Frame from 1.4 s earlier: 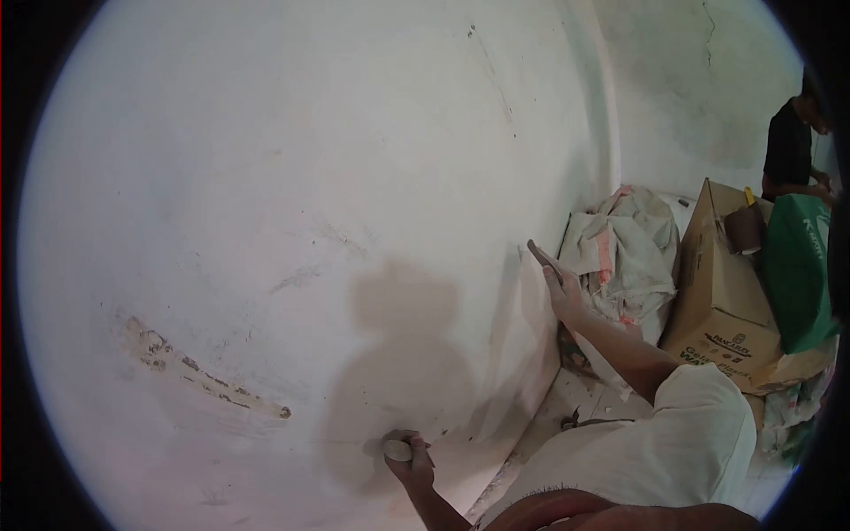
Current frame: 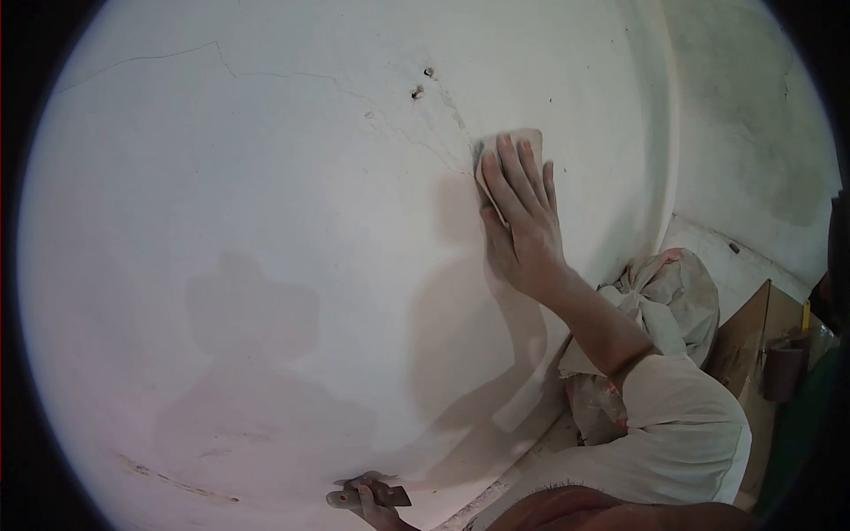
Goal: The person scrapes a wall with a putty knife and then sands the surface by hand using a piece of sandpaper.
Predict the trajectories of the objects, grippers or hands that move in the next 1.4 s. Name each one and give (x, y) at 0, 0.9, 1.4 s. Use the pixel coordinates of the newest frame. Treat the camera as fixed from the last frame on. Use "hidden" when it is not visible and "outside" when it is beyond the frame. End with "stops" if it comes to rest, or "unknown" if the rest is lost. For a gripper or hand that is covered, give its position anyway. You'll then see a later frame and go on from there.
piece of sandpaper: (510, 166) hidden outside

